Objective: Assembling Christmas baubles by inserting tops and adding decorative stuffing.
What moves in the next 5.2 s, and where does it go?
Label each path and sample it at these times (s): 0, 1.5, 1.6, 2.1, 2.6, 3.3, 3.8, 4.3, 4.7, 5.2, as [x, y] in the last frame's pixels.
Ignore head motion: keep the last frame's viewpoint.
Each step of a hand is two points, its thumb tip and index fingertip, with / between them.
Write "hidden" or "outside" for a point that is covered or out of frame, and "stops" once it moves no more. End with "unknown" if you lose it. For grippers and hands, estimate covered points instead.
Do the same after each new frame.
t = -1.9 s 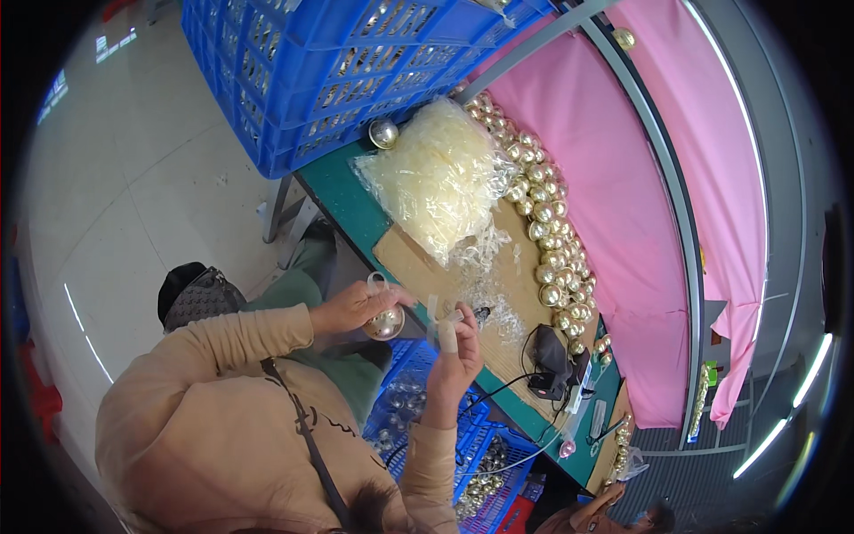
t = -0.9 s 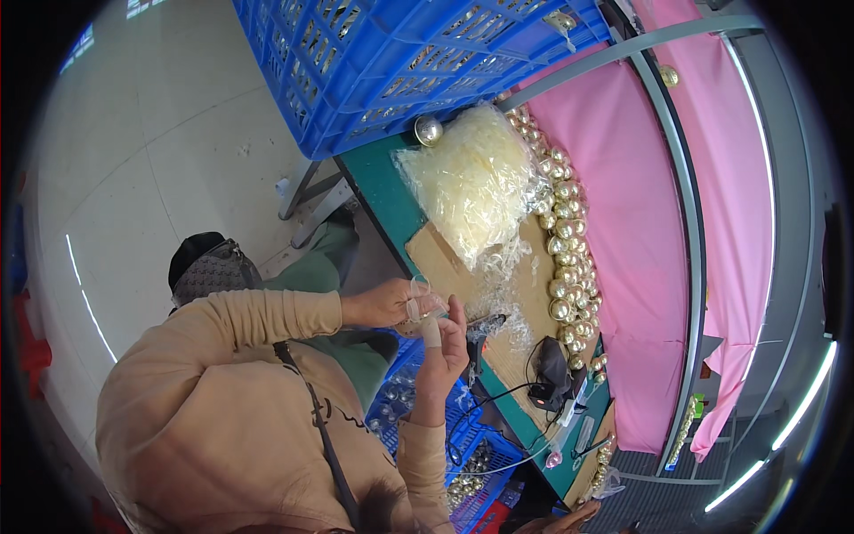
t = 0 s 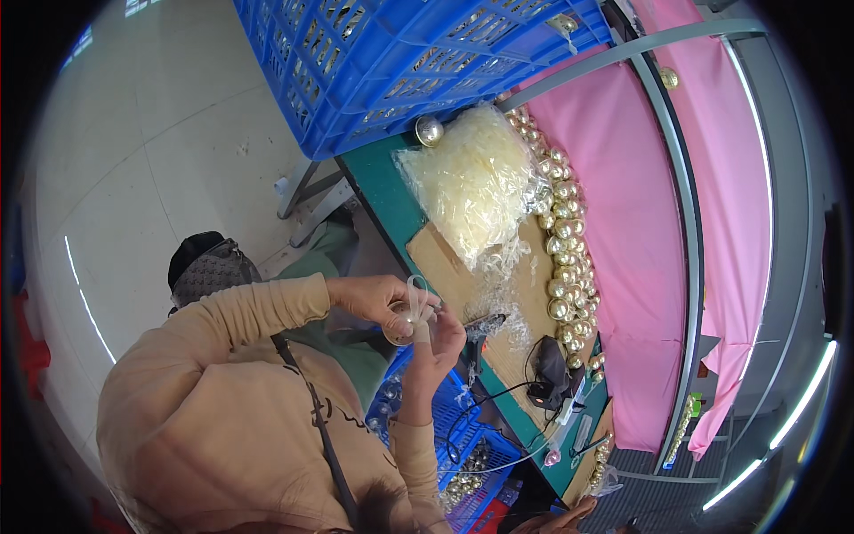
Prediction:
gold bauble with ribbon loop: [556, 288] [556, 288] [556, 288] [559, 287] [562, 292] [483, 314] [463, 325] [454, 319] [445, 320] [429, 326]
left hand: [420, 334]/[445, 310] [414, 339]/[422, 327] [414, 337]/[421, 328] [404, 328]/[415, 320] [413, 325]/[422, 324] [481, 330]/[502, 276] [459, 327]/[480, 291] [455, 302]/[474, 286] [443, 288]/[459, 272] [436, 284]/[451, 272]
right hand: [433, 324]/[452, 312] [419, 407]/[437, 397] [419, 406]/[436, 395] [565, 296]/[571, 283] [575, 300]/[578, 288] [496, 316]/[496, 297] [491, 324]/[482, 305] [462, 324]/[469, 307] [456, 324]/[466, 307] [445, 326]/[455, 307]

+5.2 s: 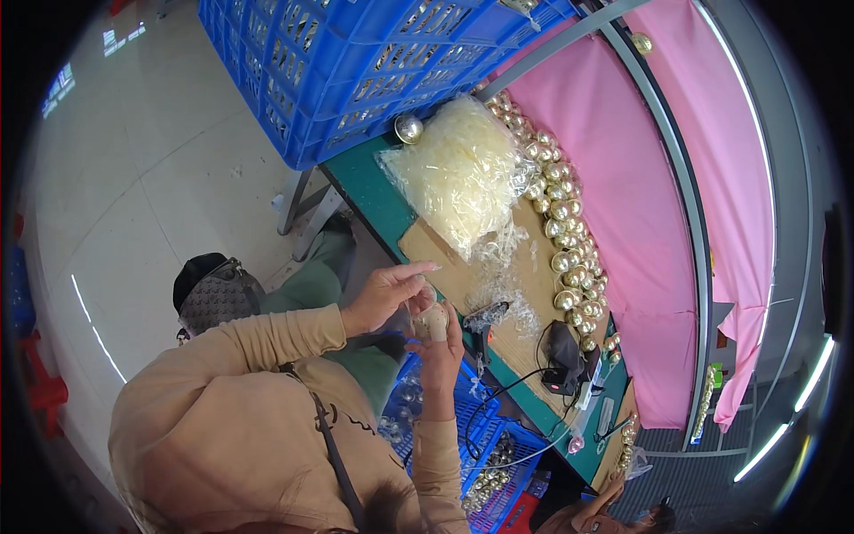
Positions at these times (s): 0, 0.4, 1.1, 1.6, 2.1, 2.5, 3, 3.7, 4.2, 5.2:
gold bauble with ribbon loop: [430, 322] [426, 322] [420, 333] [437, 334] [419, 335] [415, 335] [418, 317] [429, 305] [438, 305] [436, 309]
black hot glue gun: [486, 320] [486, 320] [486, 320] [486, 320] [486, 320] [486, 320] [486, 320] [498, 335] [487, 353] [467, 360]
left hand: [430, 279]/[445, 265] [430, 279]/[445, 269] [443, 275]/[457, 271] [418, 333]/[436, 309] [442, 331]/[461, 325] [441, 317]/[448, 331] [439, 302]/[444, 314] [449, 286]/[453, 298] [457, 289]/[460, 294] [458, 291]/[459, 298]
right hand: [445, 320]/[454, 301] [423, 327]/[446, 302] [420, 332]/[437, 311] [443, 338]/[450, 319] [430, 336]/[435, 319] [427, 338]/[446, 311] [480, 339]/[504, 329] [497, 342]/[499, 341] [474, 359]/[481, 342] [452, 364]/[459, 351]

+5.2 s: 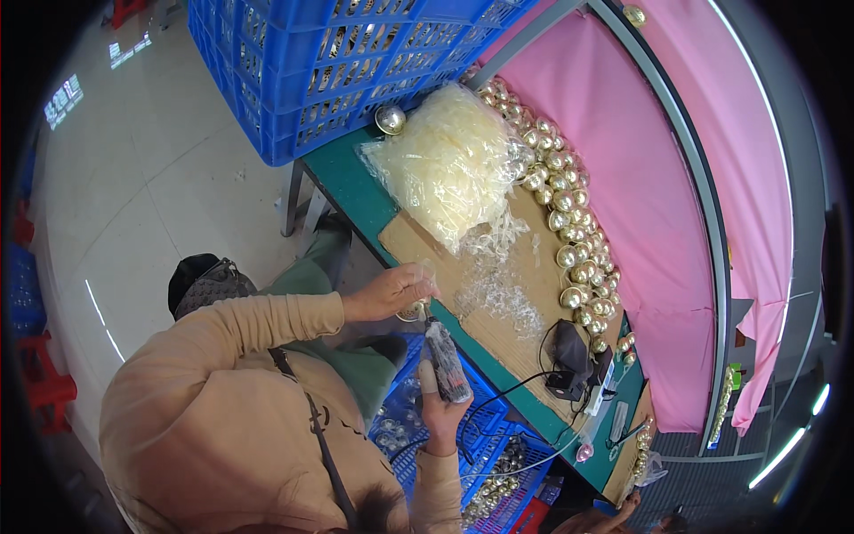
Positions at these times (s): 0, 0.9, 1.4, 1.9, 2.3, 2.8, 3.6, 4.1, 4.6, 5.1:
gold bauble with ribbon loop: [411, 306] [408, 305] [405, 297] [397, 277] [397, 268] [428, 286] [396, 313] [389, 312] [389, 305] [401, 306]
black hot glue gun: [446, 362] [440, 365] [484, 334] [485, 325] stops
sheer ribbon bow: hidden hidden hidden hidden [535, 251] [500, 276] [440, 304] [433, 304] [440, 299] [407, 305]
left hand: [440, 287]/[444, 295] [435, 285]/[442, 294] [429, 276]/[434, 287] [416, 259]/[418, 271] [414, 245]/[420, 261] [453, 260]/[467, 264] [426, 286]/[438, 302] [416, 284]/[427, 302] [411, 277]/[425, 290] [423, 281]/[434, 291]
right hand: [433, 366]/[442, 352] [427, 364]/[442, 344] [476, 344]/[501, 342] [539, 273]/[556, 261] [543, 257]/[549, 257] [513, 286]/[506, 282] [471, 318]/[464, 296] [446, 312]/[448, 304] [458, 312]/[458, 311] [417, 318]/[420, 313]

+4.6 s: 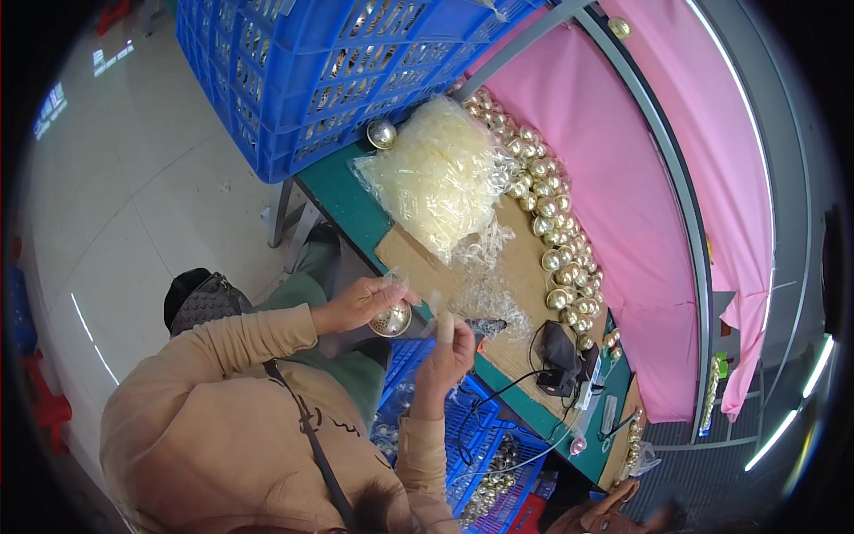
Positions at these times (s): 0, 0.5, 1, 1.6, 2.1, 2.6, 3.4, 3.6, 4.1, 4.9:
gold bauble with ribbon loop: [390, 316] [401, 316] [393, 322] [389, 326] [387, 329] [389, 329] [389, 329] [393, 331] [389, 334] [384, 339]
sheer ribbon bow: [438, 308] [408, 316] [405, 312] [403, 315] [400, 315] [400, 316] [399, 320] [400, 321] [397, 321] [393, 330]
left hand: [410, 288]/[423, 300] [421, 292]/[431, 301] [414, 296]/[426, 301] [408, 308]/[423, 311] [397, 324]/[429, 301] [398, 322]/[427, 290] [396, 327]/[421, 289] [395, 326]/[426, 291] [399, 334]/[423, 295] [387, 348]/[417, 302]
right hand: [456, 320]/[455, 319] [418, 327]/[421, 323] [418, 318]/[421, 313] [412, 323]/[439, 309] [417, 323]/[448, 305] [399, 333]/[434, 305] [382, 334]/[433, 311] [384, 334]/[435, 312] [412, 350]/[436, 315] [405, 339]/[430, 316]

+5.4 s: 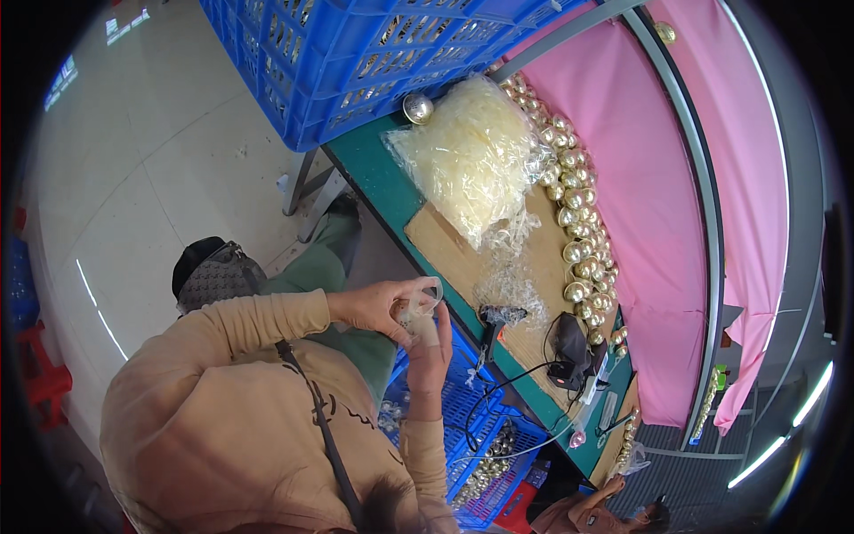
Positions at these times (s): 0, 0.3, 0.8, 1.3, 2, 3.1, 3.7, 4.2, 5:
gold bauble with ribbon loop: [574, 291] [574, 291] [574, 291] [574, 291] [574, 291] [557, 294] [472, 304] [455, 308] [437, 313]
left hand: [420, 343]/[447, 280] [420, 344]/[447, 278] [418, 339]/[443, 275] [412, 354]/[442, 289] [394, 344]/[407, 325] [442, 287]/[461, 270] [469, 296]/[495, 268] [444, 285]/[473, 264] [449, 290]/[468, 287]
right hand: [438, 324]/[451, 303] [434, 322]/[449, 300] [432, 319]/[443, 296] [436, 340]/[450, 318] [455, 372]/[464, 356] [567, 303]/[579, 283] [487, 327]/[493, 284] [448, 319]/[475, 289] [429, 328]/[457, 294]

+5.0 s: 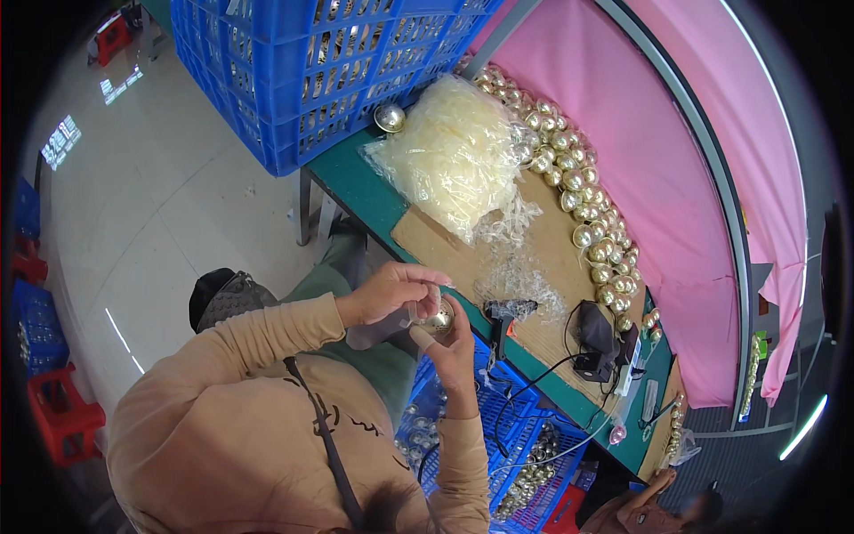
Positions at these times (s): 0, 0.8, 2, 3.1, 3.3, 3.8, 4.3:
gold bauble with ribbon loop: [435, 315] [419, 320] [421, 324] [397, 331] stops
left hand: [439, 288]/[460, 283] [432, 288]/[450, 286] [408, 366]/[439, 303] [419, 304]/[433, 324] stops
right hand: [426, 330]/[454, 294] [412, 326]/[439, 296] [432, 326]/[438, 310] [409, 332]/[416, 310] [406, 331]/[425, 303] [402, 334]/[444, 300] [402, 333]/[442, 301]

